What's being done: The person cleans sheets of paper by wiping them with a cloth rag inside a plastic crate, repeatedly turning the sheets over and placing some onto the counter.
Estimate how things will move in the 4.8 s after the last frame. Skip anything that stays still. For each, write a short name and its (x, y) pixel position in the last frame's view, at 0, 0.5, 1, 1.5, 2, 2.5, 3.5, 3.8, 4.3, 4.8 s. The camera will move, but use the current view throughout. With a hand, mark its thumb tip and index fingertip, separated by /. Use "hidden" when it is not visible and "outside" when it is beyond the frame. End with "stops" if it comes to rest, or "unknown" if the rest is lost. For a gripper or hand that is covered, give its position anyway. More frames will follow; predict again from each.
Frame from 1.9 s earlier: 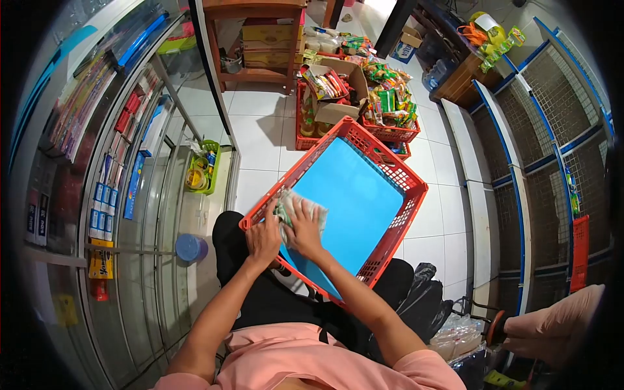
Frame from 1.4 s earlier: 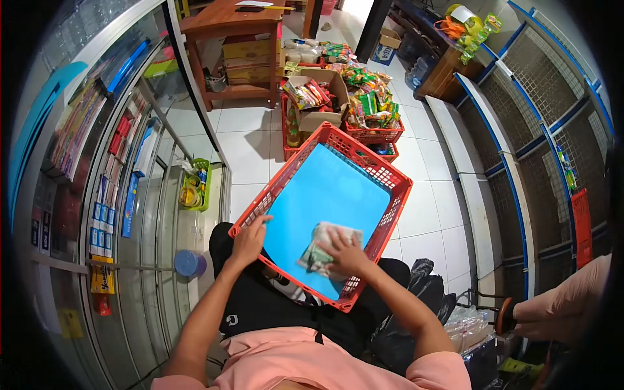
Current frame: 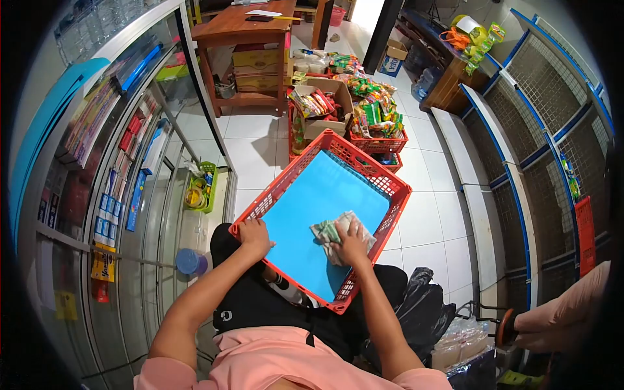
green and white cloth rag: hidden (342, 236) (325, 245) (307, 254) (342, 226) (326, 224) (330, 261) (335, 234) (333, 251) (299, 212)
left hand: (267, 239)/(257, 224) (261, 235)/(259, 227) (256, 229)/(259, 216) (255, 225)/(259, 213) (256, 223)/(258, 216) (258, 224)/(263, 215) (266, 236)/(267, 219) (260, 240)/(266, 231) (271, 236)/(271, 235) (277, 246)/(287, 241)

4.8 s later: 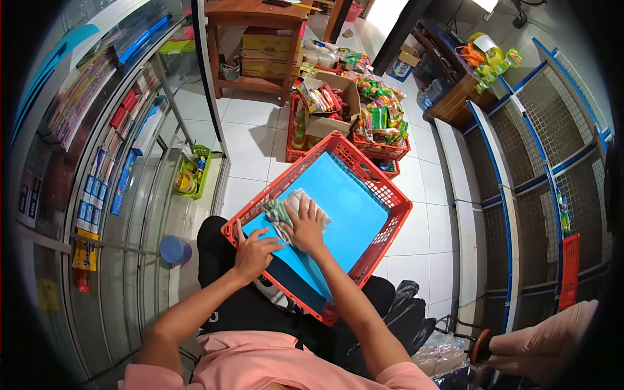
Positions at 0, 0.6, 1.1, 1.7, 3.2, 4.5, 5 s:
green and white cloth rag: (295, 215) (342, 189) (344, 226) (474, 212) (263, 236) (336, 223) (328, 223)
blue paper sheet: (320, 216) (313, 220) (319, 219) (330, 173) (309, 208) (301, 201) (305, 203)
left hand: (271, 251)/(282, 247) (271, 249)/(282, 246) (281, 253)/(294, 246) (263, 212)/(269, 196) (237, 209)/(245, 208) unknown
right hand: (285, 224)/(293, 202) (332, 189)/(345, 176) (342, 229)/(342, 214) (479, 219)/(483, 204) (259, 249)/(259, 224) (326, 229)/(334, 210) (312, 236)/(321, 215)

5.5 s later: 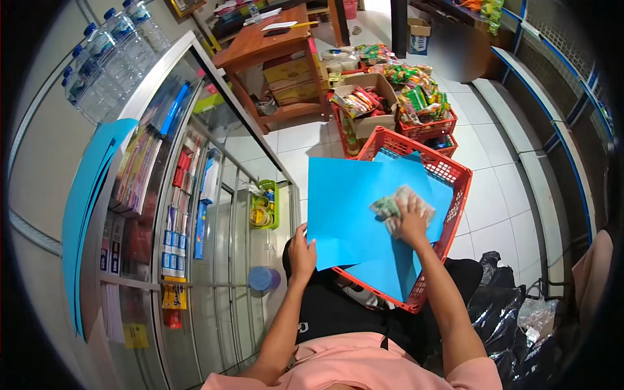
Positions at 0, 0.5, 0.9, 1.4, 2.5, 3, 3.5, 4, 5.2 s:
green and white cloth rag: (402, 210) (336, 233) (384, 179) (401, 227) (353, 250) (330, 189) (375, 178) (422, 207) (365, 202)
left hand: (316, 240)/(307, 223) (316, 226)/(313, 236) (318, 227)/(316, 230) (317, 228)/(314, 231) (313, 227)/(312, 233) (318, 231)/(314, 232) (319, 230)/(317, 227) (319, 232)/(318, 230) (314, 226)/(313, 230)
right hand: (392, 221)/(395, 201) (335, 248)/(327, 227) (375, 188)/(379, 170) (388, 237)/(398, 213) (351, 263)/(340, 245) (326, 203)/(317, 182) (368, 184)/(372, 166) (408, 212)/(423, 196) (357, 214)/(361, 192)

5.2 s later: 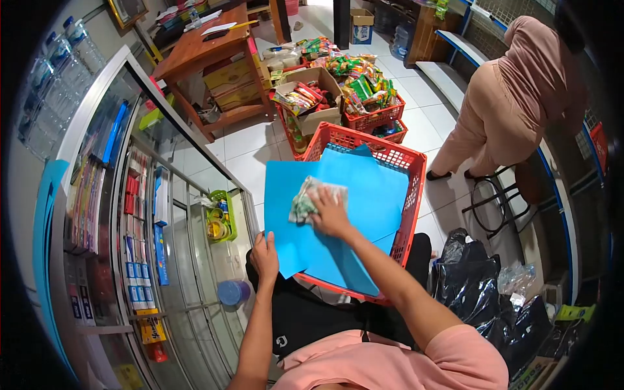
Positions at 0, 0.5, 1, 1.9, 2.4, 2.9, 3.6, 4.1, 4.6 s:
green and white cloth rag: (318, 202) (370, 226) (318, 213) (353, 213) (368, 221) stops
blue paper sheet: (331, 209) (322, 210) (319, 209) (318, 209) (293, 178) (83, 60) hidden (42, 242) (44, 245)
left hand: (269, 235)/(270, 239) (263, 237)/(267, 246) (257, 234)/(266, 241) (262, 231)/(265, 237) (242, 207)/(240, 216) unknown
right hand: (312, 215)/(312, 192) (357, 234)/(372, 212) (314, 228)/(313, 206) (346, 227)/(344, 205) (361, 235)/(359, 210) (364, 235)/(361, 216) stops

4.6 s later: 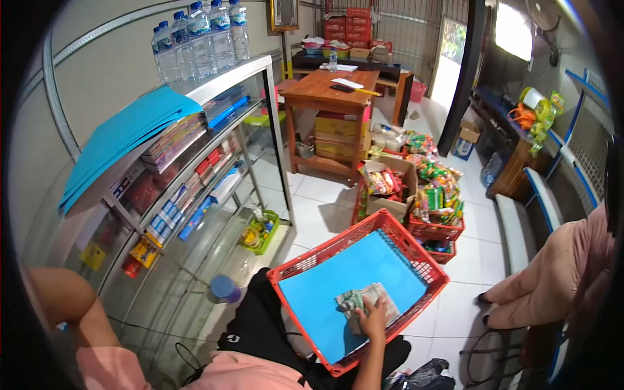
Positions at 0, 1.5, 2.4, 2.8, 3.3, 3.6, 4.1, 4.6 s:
green and white cloth rag: (367, 307) (344, 307) hidden hidden hidden (375, 301) (378, 293) (336, 305)
right hand: (355, 310)/(364, 298) (332, 317)/(337, 300) unknown

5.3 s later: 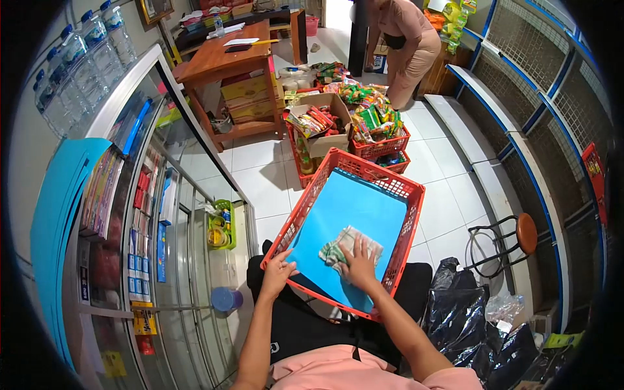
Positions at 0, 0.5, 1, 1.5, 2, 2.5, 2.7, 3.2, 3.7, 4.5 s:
green and white cloth rag: (350, 252) (350, 253) (363, 230) (363, 227) (331, 248) (382, 210) (348, 238) (334, 201) (373, 238) (340, 208)
left hand: (295, 266)/(293, 249) (300, 262)/(296, 245) (309, 261)/(300, 245) (303, 254)/(298, 244) (294, 253)/(292, 244) (285, 265)/(286, 264) (289, 258)/(284, 258) (295, 261)/(291, 264) stops
right hand: (341, 263)/(342, 243) (340, 265)/(341, 245) (353, 242)/(357, 222) (357, 237)/(359, 217) (326, 264)/(320, 246) (370, 217)/(378, 203) (339, 250)/(341, 232) (322, 209)/(328, 192) (362, 247)/(372, 227) (327, 218)/(333, 200)

